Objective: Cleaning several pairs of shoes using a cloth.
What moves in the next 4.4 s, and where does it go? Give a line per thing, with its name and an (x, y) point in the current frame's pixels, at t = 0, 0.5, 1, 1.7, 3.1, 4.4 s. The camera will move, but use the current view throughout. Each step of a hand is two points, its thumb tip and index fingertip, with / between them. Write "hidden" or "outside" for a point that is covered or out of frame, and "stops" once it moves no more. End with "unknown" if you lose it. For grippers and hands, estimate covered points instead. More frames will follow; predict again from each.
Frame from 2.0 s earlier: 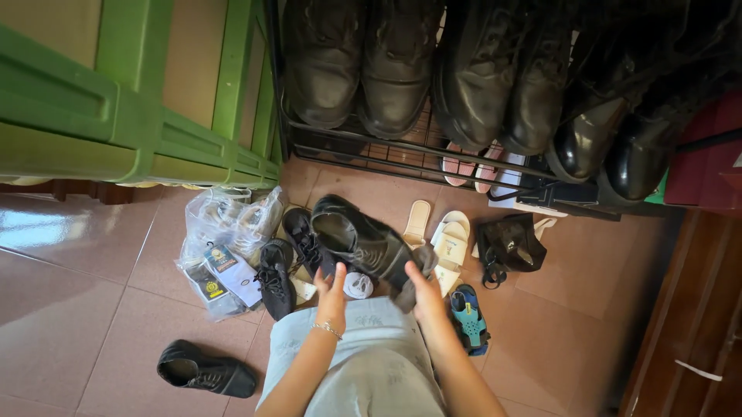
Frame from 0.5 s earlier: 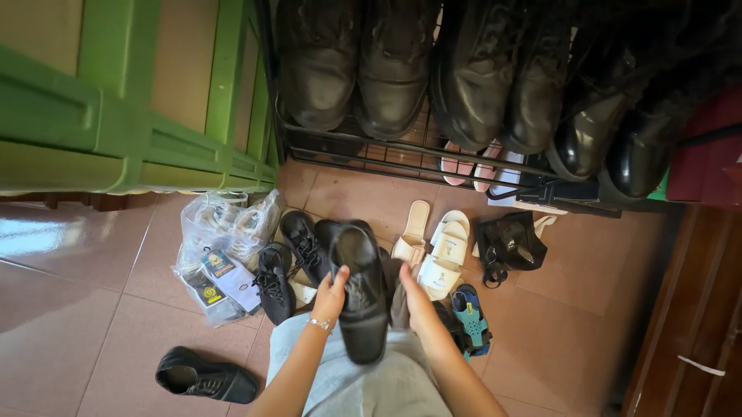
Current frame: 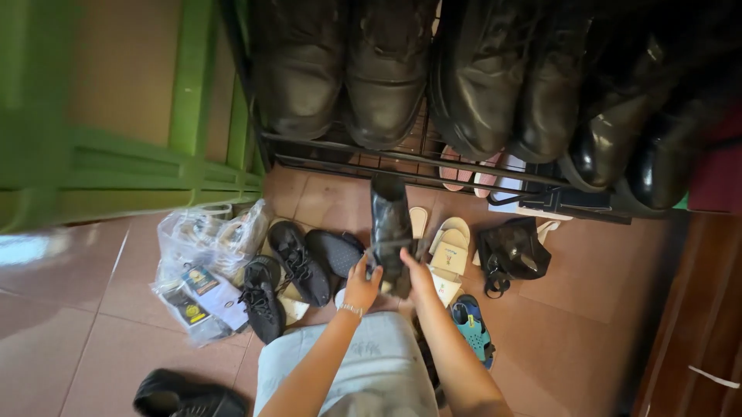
black leather dress shoe: (391, 226) hidden hidden hidden (416, 157) (416, 157)
black leather dress shoe: (191, 397) (191, 397) (191, 397) (191, 397) outside outside
grey-brown cloth: (394, 266) (404, 189) (406, 197) (399, 205) outside (386, 319)
left hand: (378, 269)/(363, 256) (349, 279)/(350, 273) (345, 282)/(347, 276) (333, 298)/(338, 294) outside outside
right hand: (404, 253)/(401, 247) (424, 167)/(421, 167) (422, 178)/(430, 179) (415, 185)/(412, 186) outside/(211, 408) (367, 290)/(361, 271)

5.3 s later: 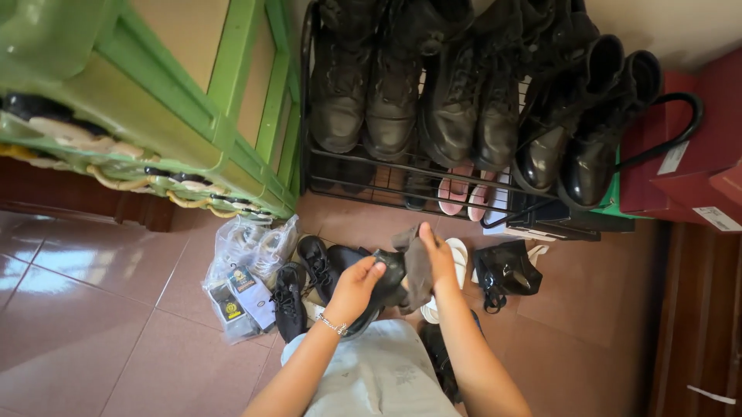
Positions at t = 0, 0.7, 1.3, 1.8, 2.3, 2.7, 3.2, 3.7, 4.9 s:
black leather dress shoe: (373, 290) (349, 285) (376, 289) (368, 297) (367, 287) (360, 284) (364, 264) (346, 262) (369, 284)
grey-brown cloth: (415, 266) (385, 273) (393, 284) (407, 296) (420, 265) (409, 268) (413, 297) (392, 284) (397, 227)
left hand: (388, 272)/(387, 274) (377, 252)/(375, 271) (362, 256)/(363, 278) (331, 253)/(344, 271) (351, 292)/(347, 258) (353, 297)/(350, 256) (342, 273)/(321, 238) (324, 260)/(345, 251) (332, 263)/(366, 263)
right hand: (420, 234)/(412, 245) (385, 260)/(388, 251) (395, 256)/(383, 257) (394, 265)/(383, 268) (423, 247)/(421, 242) (405, 255)/(409, 243) (421, 263)/(414, 261) (421, 255)/(403, 247) (409, 234)/(401, 216)

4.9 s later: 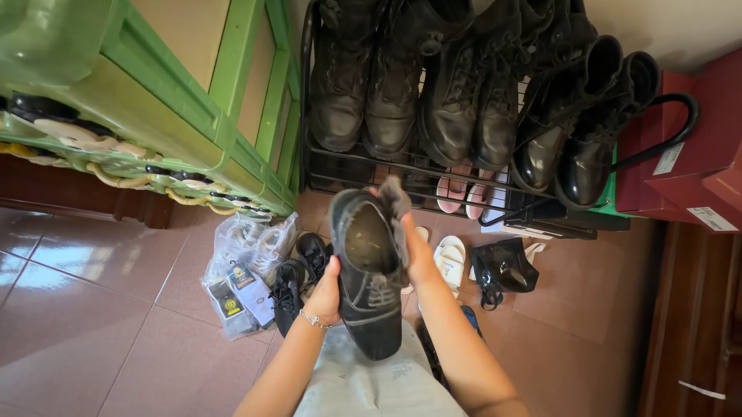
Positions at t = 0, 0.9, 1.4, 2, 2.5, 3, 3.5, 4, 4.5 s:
black leather dress shoe: (368, 276) (344, 306) (342, 311) (340, 314) (332, 313) (334, 315) (332, 311) (335, 307) (331, 298)
grey-brown cloth: (397, 220) hidden hidden hidden (393, 285) (366, 261) (380, 305) (367, 293) (367, 250)
left hand: (331, 255)/(365, 256) (332, 267)/(347, 283) (329, 270)/(348, 286) (333, 270)/(347, 285) (331, 274)/(332, 281) (335, 274)/(338, 286) (334, 279)/(318, 280) (344, 281)/(321, 277) (347, 282)/(324, 275)
right hand: (408, 227)/(400, 209) (370, 275)/(367, 275) (368, 281)/(363, 279) (370, 280)/(361, 276) (405, 277)/(406, 267) (364, 285)/(358, 280) (366, 285)/(360, 276) (362, 286)/(360, 275) (368, 260)/(375, 250)

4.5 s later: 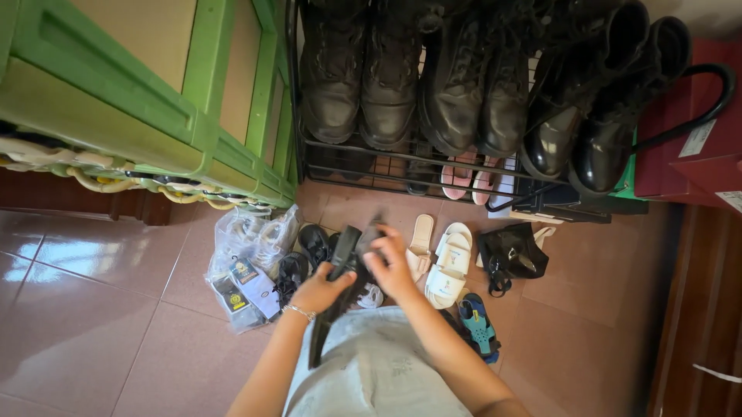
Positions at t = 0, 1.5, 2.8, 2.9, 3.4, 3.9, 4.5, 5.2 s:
black leather dress shoe: (336, 292) (335, 244) (369, 251) (370, 253) (389, 211) hidden hidden hidden
grey-brown cloth: (371, 243) (373, 262) (392, 319) (392, 316) (391, 259) (387, 187) (385, 198) (401, 205)
left hand: (352, 276)/(329, 268) (320, 243)/(325, 246) (371, 275)/(360, 266) (371, 275)/(363, 267) (381, 276)/(373, 268) (369, 251)/(366, 245) (364, 259)/(363, 253) (361, 265)/(360, 263)
right hand: (373, 253)/(379, 243) (346, 297)/(343, 275) (408, 289)/(399, 283) (394, 300)/(393, 289) (395, 246)/(392, 244) (402, 174)/(402, 170) (402, 180)/(414, 179) (414, 194)/(418, 195)

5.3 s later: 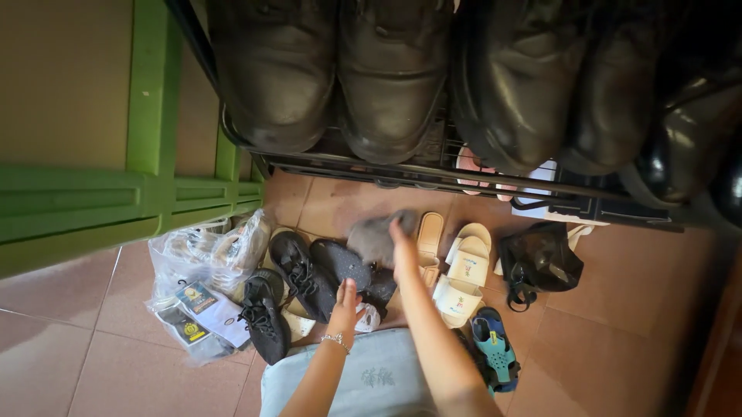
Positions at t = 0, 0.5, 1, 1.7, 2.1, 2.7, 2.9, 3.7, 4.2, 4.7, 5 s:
grey-brown cloth: (378, 236) (405, 293) (408, 302) (407, 309) (402, 301) (418, 294) (418, 290) (411, 286) (428, 279) (436, 328) (442, 312)
pair of white slippers: (463, 273) (463, 273) (463, 273) (491, 271) (446, 288) (460, 204) (458, 178) (466, 162) stops
beige slide sandal: (428, 248) (428, 248) (428, 248) (428, 248) (428, 248) (428, 248) (428, 248) (428, 248) (428, 248) (420, 296) (405, 339)
left hand: (352, 284)/(353, 281) (376, 276)/(383, 274) (394, 295)/(400, 289) (410, 302)/(414, 298) (432, 289)/(423, 283) (416, 266)/(407, 259) (413, 268)/(409, 261) (405, 272)/(398, 264) (408, 294)/(410, 290) (391, 308)/(396, 308) (392, 337)/(418, 349)
right hand: (394, 223)/(395, 221) (403, 296)/(413, 285) (453, 292)/(454, 289) (488, 296)/(501, 298) (454, 317)/(461, 301) (452, 219)/(460, 203) (455, 182)/(461, 171) (477, 208)/(470, 200) (429, 277)/(439, 262) (439, 298)/(431, 298) (447, 314)/(440, 310)

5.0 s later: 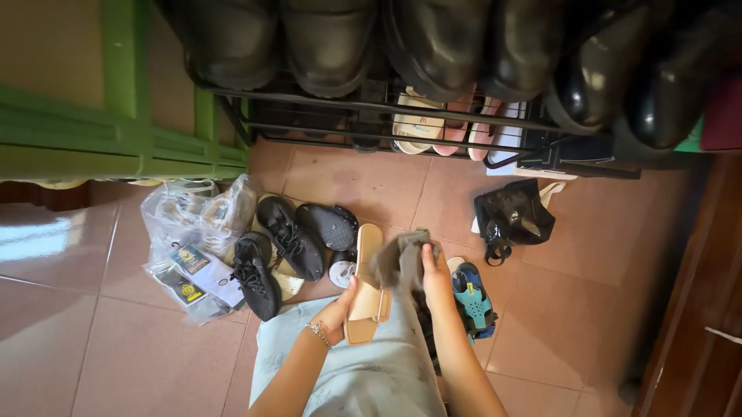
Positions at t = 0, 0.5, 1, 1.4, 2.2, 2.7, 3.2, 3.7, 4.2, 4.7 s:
grey-brown cloth: (402, 259) (351, 254) (376, 260) (324, 308) (357, 306) (368, 177) (373, 144) (371, 132) (377, 142) (363, 108)
beige slide sandal: (368, 284) (320, 339) (308, 332) (273, 311) (302, 257) (361, 132) (372, 113) (375, 106) (371, 105) (367, 86)
left hand: (355, 279)/(380, 292) (332, 286)/(358, 306) (327, 285)/(359, 299) (305, 270)/(339, 269) (311, 261)/(339, 258) (332, 266)/(336, 256) (326, 263)/(333, 257) (320, 263)/(326, 258) stops
right hand: (405, 259)/(401, 259) (353, 283)/(341, 267) (374, 265)/(373, 251) (319, 337)/(313, 315) (355, 280)/(350, 272) (375, 155)/(377, 150) (391, 120)/(390, 113) (396, 113)/(396, 111) (395, 129)/(398, 127) (366, 108)/(376, 82)

